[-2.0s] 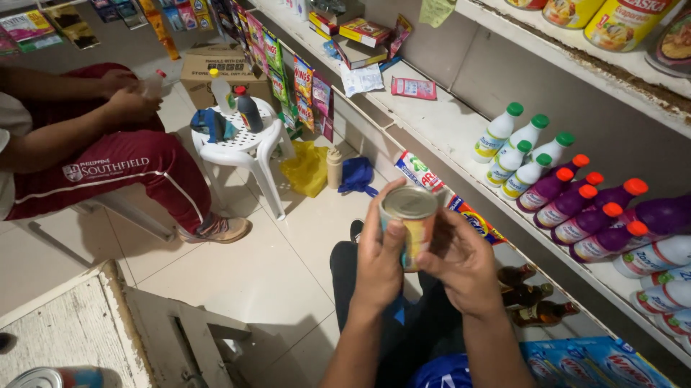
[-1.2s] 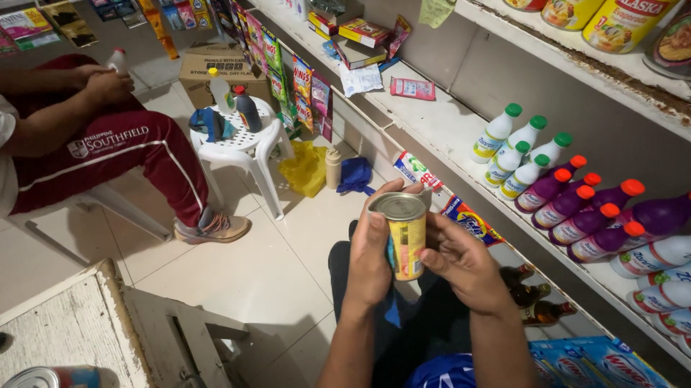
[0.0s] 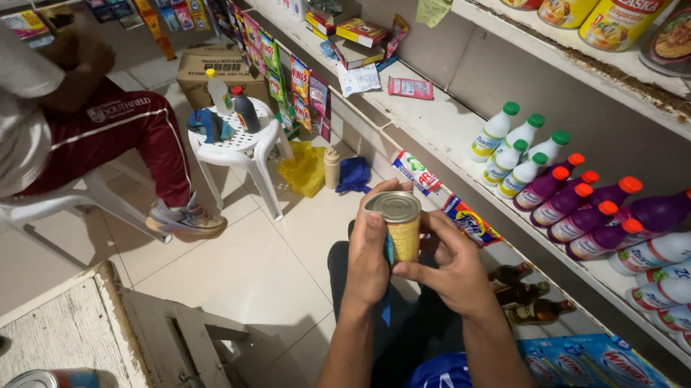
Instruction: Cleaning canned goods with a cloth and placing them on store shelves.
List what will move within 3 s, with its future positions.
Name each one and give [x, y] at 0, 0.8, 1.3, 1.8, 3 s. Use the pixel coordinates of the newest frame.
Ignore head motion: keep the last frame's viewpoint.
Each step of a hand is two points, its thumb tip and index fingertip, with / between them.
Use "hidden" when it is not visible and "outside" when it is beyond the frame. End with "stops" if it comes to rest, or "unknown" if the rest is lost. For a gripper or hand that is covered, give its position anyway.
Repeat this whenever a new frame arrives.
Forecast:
grey and blue cleaning cloth: [387, 269] [389, 282] [390, 280] [386, 280] [389, 297]
right hand: [390, 271]/[404, 216] [408, 267]/[419, 214] [395, 273]/[408, 207] [397, 264]/[404, 216] [408, 250]/[412, 204]

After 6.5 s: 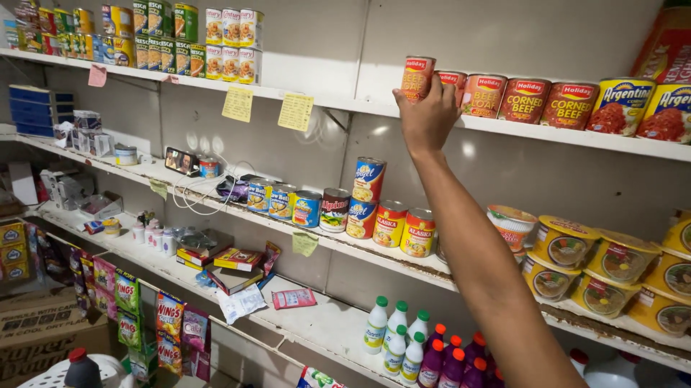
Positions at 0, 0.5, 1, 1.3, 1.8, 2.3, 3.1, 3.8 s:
right hand: [396, 91]/[430, 77] [394, 91]/[432, 72] [391, 93]/[427, 73] [394, 91]/[422, 61] [400, 91]/[423, 61] [398, 94]/[421, 75] [401, 95]/[420, 81] [402, 95]/[421, 81]

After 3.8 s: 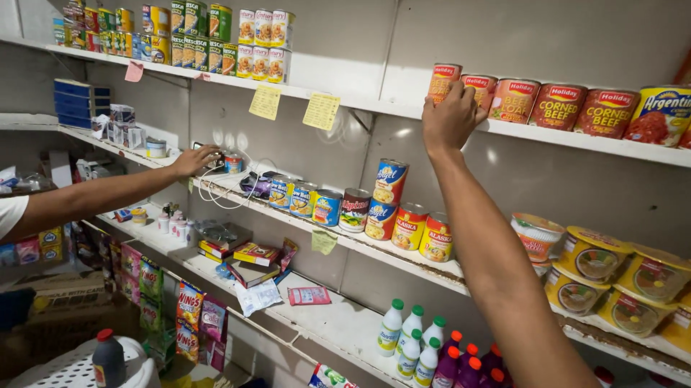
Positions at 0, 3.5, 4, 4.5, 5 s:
Holiday beef loaf can: [443, 85] [436, 100] [436, 100] hidden hidden
right hand: [429, 101]/[448, 88] [438, 92]/[445, 83] [439, 182]/[446, 149] outside outside

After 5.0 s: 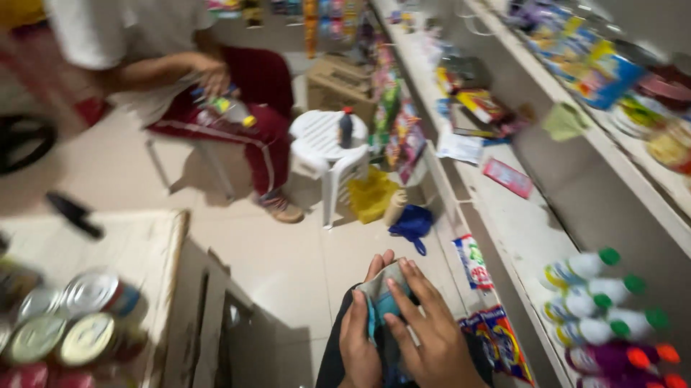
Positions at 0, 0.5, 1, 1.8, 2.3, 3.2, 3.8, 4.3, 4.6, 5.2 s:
grey and blue cleaning cloth: [383, 302] [255, 377] outside outside outside outside outside outside outside outside
red-lidded Fiesta can: [71, 379] [71, 379] [71, 379] [71, 379] [71, 379] [71, 379] [71, 379] [71, 379] outside outside
left hand: [356, 294]/[382, 260] [231, 375]/[254, 323] outside outside outside outside outside outside outside outside
right hand: [386, 321]/[386, 283] outside/[254, 363] outside outside outside/[92, 342] outside/[84, 356] outside/[90, 347] outside/[90, 383] outside outside/[290, 369]

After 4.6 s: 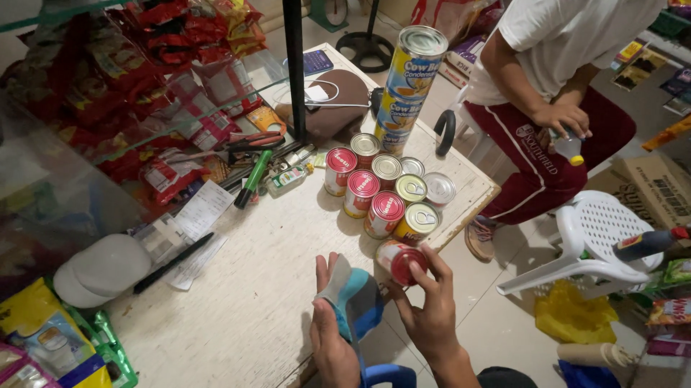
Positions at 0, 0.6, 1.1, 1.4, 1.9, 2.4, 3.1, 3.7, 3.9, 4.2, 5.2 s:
grey and blue cleaning cloth: [352, 301] [435, 356] outside outside [575, 341] outside outside outside outside outside outside
red-lidded Fiesta can: [401, 262] [464, 378] outside outside [573, 377] outside outside outside outside outside outside
left hand: [318, 300]/[322, 261] [428, 354]/[454, 316] outside outside [567, 361]/[588, 322] outside outside outside outside outside outside
right hand: [391, 287]/[412, 264] outside/[514, 374] outside outside outside/[617, 380] outside outside outside outside outside outside

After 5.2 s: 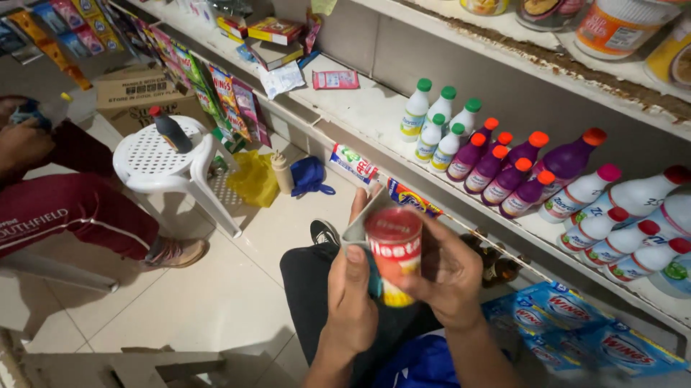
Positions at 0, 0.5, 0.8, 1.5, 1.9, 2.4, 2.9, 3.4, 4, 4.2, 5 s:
grey and blue cleaning cloth: [365, 232] [364, 233] [365, 232] [340, 229] [332, 230] [349, 239] [553, 223] outside hidden hidden hidden
red-lidded Fiesta can: [395, 254] [395, 229] [397, 232] [373, 237] [369, 240] [381, 230] [591, 230] hidden hidden hidden hidden
left hand: [354, 248]/[363, 198] [357, 248]/[366, 199] [360, 247]/[366, 198] [328, 238]/[339, 190] [319, 242]/[331, 190] [347, 248]/[349, 197] [552, 235]/[565, 188] unknown
right hand: [394, 281]/[413, 209] [387, 271]/[419, 205] [388, 270]/[421, 206] [372, 270]/[392, 206] [371, 271]/[388, 206] [382, 264]/[403, 202] [557, 273]/[633, 235] unknown

